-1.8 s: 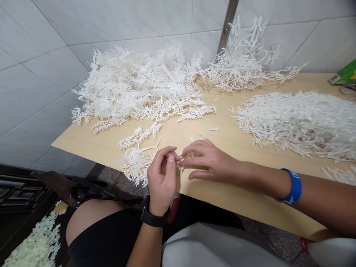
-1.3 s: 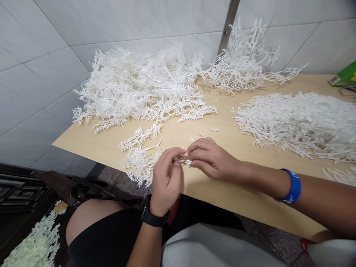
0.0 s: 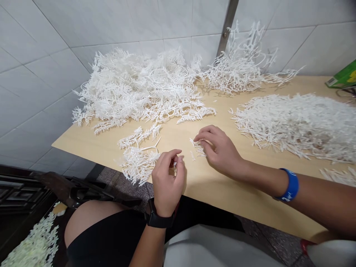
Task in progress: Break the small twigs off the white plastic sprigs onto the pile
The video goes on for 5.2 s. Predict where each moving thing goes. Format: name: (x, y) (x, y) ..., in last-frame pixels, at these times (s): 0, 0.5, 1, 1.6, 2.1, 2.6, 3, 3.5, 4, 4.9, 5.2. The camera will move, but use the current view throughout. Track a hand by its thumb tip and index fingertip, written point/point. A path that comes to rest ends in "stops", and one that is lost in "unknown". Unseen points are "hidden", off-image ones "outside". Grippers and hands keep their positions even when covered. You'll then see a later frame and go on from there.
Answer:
branched white plastic sprig: (139, 156) (139, 156) (139, 156) (152, 158) (165, 158) (163, 164) (163, 170) (165, 171) (167, 171) (177, 181) (173, 192)
left hand: (180, 158)/(183, 153) (172, 159)/(175, 152) (172, 158)/(173, 151) (160, 164)/(165, 151) (178, 169)/(178, 163) (171, 169)/(173, 156) (181, 165)/(181, 155) (182, 169)/(181, 166) (181, 172)/(184, 182) (162, 163)/(167, 176) (94, 160)/(104, 167)
right hand: (204, 141)/(195, 143) (192, 148)/(185, 133) unknown

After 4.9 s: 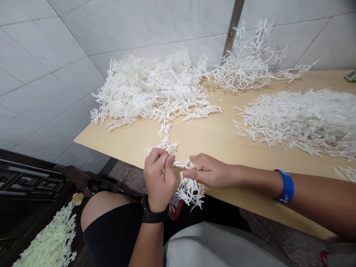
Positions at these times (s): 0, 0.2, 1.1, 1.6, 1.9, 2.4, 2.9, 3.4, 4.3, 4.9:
branched white plastic sprig: (182, 177) (178, 186) (217, 137) (161, 74) (147, 134) stops
small white plastic sprig tip: hidden (108, 155) (115, 158) (91, 172) (107, 169) (182, 155) (193, 155) (194, 156) (179, 147) (179, 146)
left hand: (168, 155)/(172, 167) (110, 152)/(118, 158) (109, 159)/(119, 155) (83, 176)/(101, 170) (98, 172)/(116, 170) (180, 154)/(184, 156) (192, 152)/(192, 158) (195, 152)/(191, 160) (178, 145)/(177, 150) (179, 145)/(178, 148)
right hand: (183, 176)/(203, 179) (186, 178)/(203, 183) (209, 63)/(203, 84) outside (125, 78)/(125, 66) (180, 157)/(183, 155) (192, 162)/(194, 158) (194, 158)/(195, 159) (197, 148)/(196, 152) (196, 148)/(196, 153)

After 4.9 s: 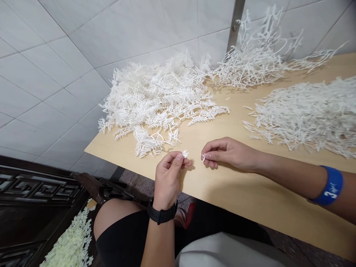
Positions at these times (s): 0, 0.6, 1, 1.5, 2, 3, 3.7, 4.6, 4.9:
branched white plastic sprig: (154, 141) (154, 141) (154, 141) (154, 141) (154, 141) (126, 155) (163, 160) (153, 155) (156, 158)
small white plastic sprig tip: (185, 154) (227, 126) hidden hidden hidden hidden hidden hidden hidden
left hand: (186, 155)/(185, 157) (234, 126)/(224, 126) (247, 117)/(246, 107) (194, 158)/(198, 151) (179, 162)/(189, 156) (112, 148)/(117, 138) (157, 148)/(176, 152) (113, 162)/(118, 166) (116, 176)/(119, 176)
right hand: (204, 157)/(204, 161) (203, 183)/(200, 186) (208, 182)/(205, 184) (210, 125)/(207, 130) (197, 136)/(200, 144) (183, 153)/(174, 141) (182, 158)/(171, 141) (196, 123)/(201, 139) (203, 117)/(205, 133)

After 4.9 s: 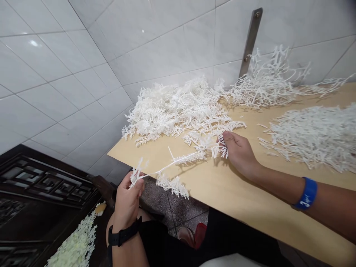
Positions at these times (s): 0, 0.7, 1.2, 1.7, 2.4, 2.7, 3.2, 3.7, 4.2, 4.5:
branched white plastic sprig: (175, 165) (192, 180) (203, 178) (212, 178) (196, 184) (194, 185) (197, 166) (177, 199) (167, 201) (188, 195)
left hand: (142, 176)/(142, 178) (173, 174)/(177, 180) (183, 179)/(184, 171) (191, 180)/(198, 195) (182, 176)/(170, 159) (186, 177)/(166, 154) (201, 183)/(200, 169) (167, 172)/(171, 161) (161, 165)/(168, 153) (186, 170)/(191, 154)
right hand: (222, 131)/(223, 145) (212, 170)/(199, 168) (212, 160)/(200, 161) (215, 155)/(201, 155) (201, 174)/(191, 170) (199, 174)/(194, 179) (210, 163)/(197, 158) (195, 219)/(171, 187) (203, 211)/(185, 179) (194, 193)/(185, 169)

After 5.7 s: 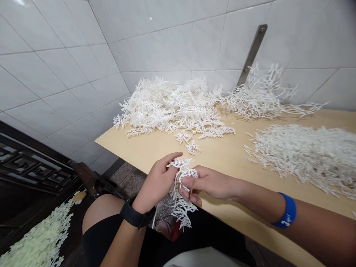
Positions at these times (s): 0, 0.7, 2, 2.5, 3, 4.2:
branched white plastic sprig: (182, 191) (182, 199) (171, 199) (176, 195) (177, 198) (176, 194)
left hand: (176, 167)/(183, 155) (187, 160)/(197, 175) (176, 152)/(185, 165) (176, 143)/(190, 144) (182, 147)/(197, 145) (178, 153)/(191, 149)
right hand: (180, 181)/(187, 199) (174, 196)/(190, 208) (177, 202)/(193, 209) (234, 152)/(225, 155) (212, 154)/(220, 162) (189, 168)/(184, 170)

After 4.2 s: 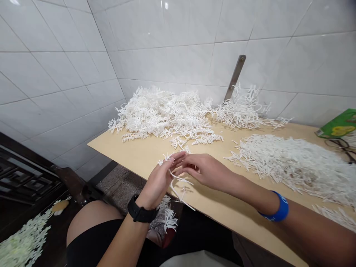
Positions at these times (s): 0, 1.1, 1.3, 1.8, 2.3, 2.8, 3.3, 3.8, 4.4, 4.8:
branched white plastic sprig: (171, 193) (159, 203) (162, 210) (154, 206) (160, 193) (165, 205) (156, 195) (152, 193) (165, 201) (174, 218)
left hand: (175, 155)/(185, 152) (173, 182)/(172, 168) (178, 190)/(174, 167) (165, 181)/(161, 170) (165, 181)/(164, 167) (169, 182)/(166, 168) (165, 178)/(168, 178) (174, 184)/(178, 186) (176, 199)/(161, 219) (168, 196)/(156, 217)
right hand: (183, 169)/(179, 171) (194, 149)/(188, 148) (170, 184)/(162, 183) (172, 173)/(176, 180) (169, 173)/(168, 173) (173, 175)/(170, 178) (171, 178)/(170, 173) (168, 194)/(177, 202) (170, 217)/(196, 216) (173, 213)/(194, 222)

